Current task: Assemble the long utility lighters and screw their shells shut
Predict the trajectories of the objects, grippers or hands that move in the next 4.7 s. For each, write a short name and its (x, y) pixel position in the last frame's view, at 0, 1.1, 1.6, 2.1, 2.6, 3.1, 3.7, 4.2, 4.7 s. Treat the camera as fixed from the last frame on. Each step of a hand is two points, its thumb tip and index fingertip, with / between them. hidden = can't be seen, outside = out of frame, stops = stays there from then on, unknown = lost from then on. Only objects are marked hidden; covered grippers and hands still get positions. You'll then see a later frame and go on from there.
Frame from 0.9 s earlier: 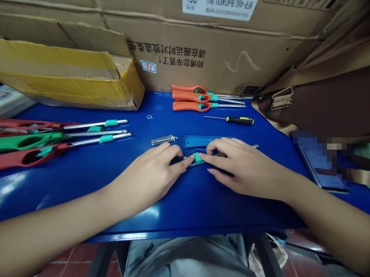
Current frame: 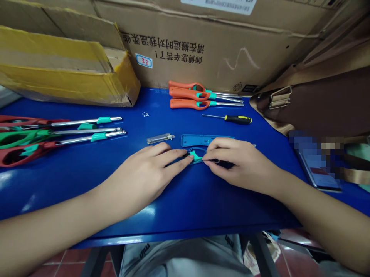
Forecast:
clear lighter fuel tank: (160, 138) (161, 140) (176, 160) (179, 165) (180, 166) stops
left hand: (176, 170)/(192, 160) (167, 141)/(163, 141) (182, 160)/(183, 171) (182, 164)/(182, 177) (182, 164)/(183, 178) (182, 165)/(183, 178) (183, 166)/(184, 179) (183, 166)/(179, 181) (183, 167)/(179, 181)
right hand: (209, 161)/(203, 165) (205, 161)/(201, 163) (202, 165)/(198, 165) (202, 164)/(197, 166) (203, 169)/(199, 172) (203, 167)/(200, 171) (203, 169)/(200, 174) stops

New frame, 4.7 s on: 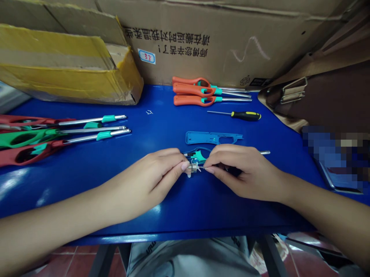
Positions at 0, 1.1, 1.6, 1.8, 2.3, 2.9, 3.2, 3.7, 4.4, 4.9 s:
left hand: (189, 166)/(185, 181) (189, 166)/(189, 179) (190, 167)/(187, 181) (191, 170)/(191, 179) (194, 172)/(193, 181) (193, 171)/(194, 179) (193, 170)/(195, 179) (193, 171)/(195, 175) (193, 171)/(194, 175) (193, 174)/(195, 177)

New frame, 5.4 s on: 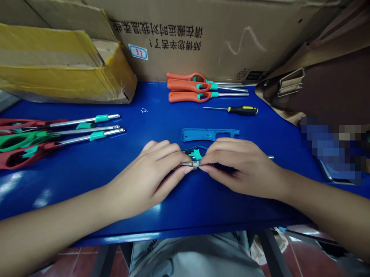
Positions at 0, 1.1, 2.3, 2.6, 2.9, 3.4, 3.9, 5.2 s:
clear lighter fuel tank: (186, 165) (182, 158) (176, 157) (175, 158) (175, 158) (174, 157) hidden hidden
left hand: (188, 170)/(191, 169) (183, 163)/(190, 158) (179, 160)/(183, 160) (179, 159)/(183, 158) (179, 159)/(182, 156) (179, 158)/(182, 156) (180, 163)/(188, 153) (172, 166)/(194, 157)
right hand: (203, 169)/(201, 169) (206, 162)/(199, 159) (204, 177)/(188, 159) (202, 182)/(187, 158) (201, 179)/(185, 153) (200, 177)/(184, 154) (210, 156)/(196, 142) (208, 152)/(208, 156)

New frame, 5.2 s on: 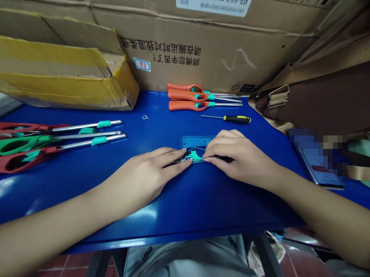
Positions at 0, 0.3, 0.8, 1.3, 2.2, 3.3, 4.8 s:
left hand: (171, 171)/(192, 162) (170, 170)/(191, 162) (173, 171)/(193, 163) (180, 161)/(194, 144) (179, 157)/(185, 145) (180, 172)/(199, 165) (180, 171)/(197, 165)
right hand: (205, 158)/(205, 161) (206, 157)/(206, 162) (209, 156)/(208, 154) (218, 135)/(218, 140) (214, 140)/(210, 142) (211, 161)/(209, 163) (209, 171)/(205, 172)

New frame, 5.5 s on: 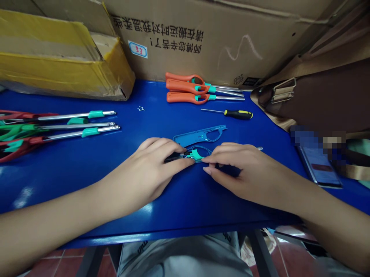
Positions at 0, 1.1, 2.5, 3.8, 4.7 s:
blue utility lighter body: (198, 155) (201, 159) (194, 156) (201, 159) (196, 145)
blue lighter shell half: (200, 136) (196, 150) (190, 154) (193, 158) (183, 144)
left hand: (178, 167)/(195, 162) (176, 162)/(184, 144) (172, 165)/(174, 153) (183, 170)/(195, 161) (175, 157)/(178, 151)
right hand: (207, 167)/(202, 170) (206, 144)/(205, 140) (199, 162)/(194, 147) (203, 166)/(196, 162) (217, 150)/(225, 156)

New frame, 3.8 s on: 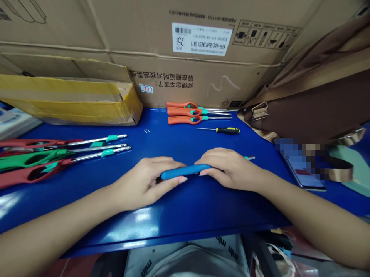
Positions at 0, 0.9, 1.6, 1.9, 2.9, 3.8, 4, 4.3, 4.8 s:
blue utility lighter body: (197, 169) (193, 158) (194, 160) (199, 160) (202, 170) (212, 170) stops
blue lighter shell half: (191, 168) (182, 158) (185, 160) (191, 160) (194, 169) (205, 171) stops
black and yellow screwdriver: (219, 129) (219, 129) (219, 129) (219, 129) (173, 139) (202, 128) (204, 131) (206, 135) (204, 141)
small silver screw: (147, 130) (147, 130) (147, 130) (147, 130) (147, 130) (166, 127) (172, 131) (175, 137) (173, 144)
left hand: (183, 179)/(192, 171) (176, 169)/(179, 164) (181, 170)/(182, 165) (179, 171)/(181, 159) (182, 178)/(186, 167) (187, 159)/(189, 153) (179, 144)/(185, 145) (167, 136)/(177, 138) (171, 140)/(174, 143)
right hand: (199, 175)/(194, 173) (210, 161)/(218, 167) (211, 158)/(213, 159) (215, 158)/(220, 156) (184, 146)/(182, 144) (218, 122)/(219, 131) (218, 129)/(218, 133) (221, 132)/(219, 134) (219, 136)/(215, 137)

